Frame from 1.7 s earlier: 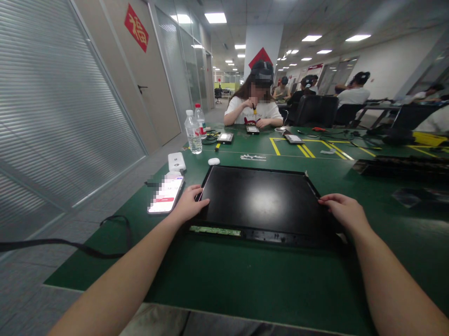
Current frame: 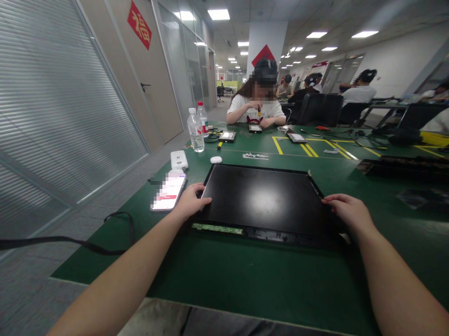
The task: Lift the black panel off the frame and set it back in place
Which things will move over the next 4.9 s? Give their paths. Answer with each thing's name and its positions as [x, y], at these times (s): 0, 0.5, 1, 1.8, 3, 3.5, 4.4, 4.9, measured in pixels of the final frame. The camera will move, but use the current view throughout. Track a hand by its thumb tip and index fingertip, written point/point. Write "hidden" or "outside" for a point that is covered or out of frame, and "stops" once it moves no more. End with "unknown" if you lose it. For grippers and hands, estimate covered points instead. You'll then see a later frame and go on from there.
left hand: [210, 199]/[208, 191] [210, 200]/[208, 192] [209, 200]/[208, 193] [210, 200]/[208, 193] [210, 197]/[209, 193] [203, 194]/[203, 190] [202, 191]/[210, 187] [207, 189]/[206, 180]

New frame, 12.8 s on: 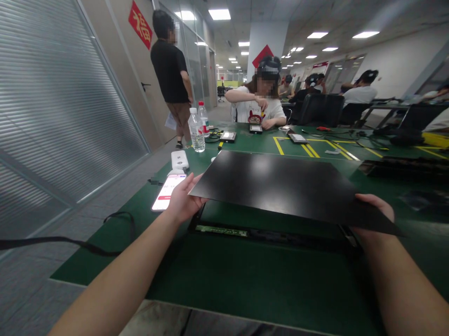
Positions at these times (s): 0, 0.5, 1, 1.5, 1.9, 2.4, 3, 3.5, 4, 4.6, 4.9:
black flat panel: [282, 188] [258, 188] [256, 188] [257, 190] [261, 192] stops
left hand: [196, 176]/[209, 172] [188, 172]/[191, 170] [194, 174]/[197, 165] [202, 178]/[205, 169] [206, 181]/[209, 173] [209, 183]/[212, 173] [209, 184]/[212, 176] [209, 181]/[209, 179] [210, 180]/[209, 178] [212, 183]/[212, 177] [212, 184]/[212, 177]
right hand: [353, 197]/[351, 189] [330, 200]/[321, 195] [327, 196]/[330, 190] [325, 193]/[329, 186] [327, 195]/[331, 190] [329, 195]/[332, 192] [330, 196]/[331, 195] [329, 196]/[329, 195] stops

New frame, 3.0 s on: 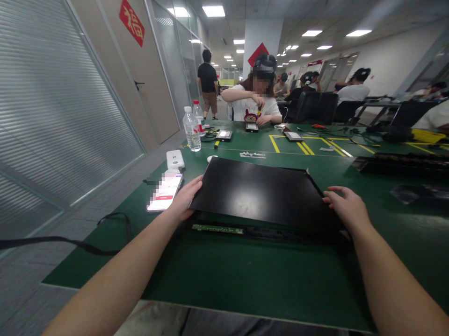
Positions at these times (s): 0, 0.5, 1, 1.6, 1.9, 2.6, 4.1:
right hand: [325, 192]/[326, 191] [323, 193]/[324, 192] [321, 193]/[324, 192] [321, 195]/[322, 194] [322, 195]/[322, 194] [323, 196]/[321, 196] [322, 198]/[317, 198]

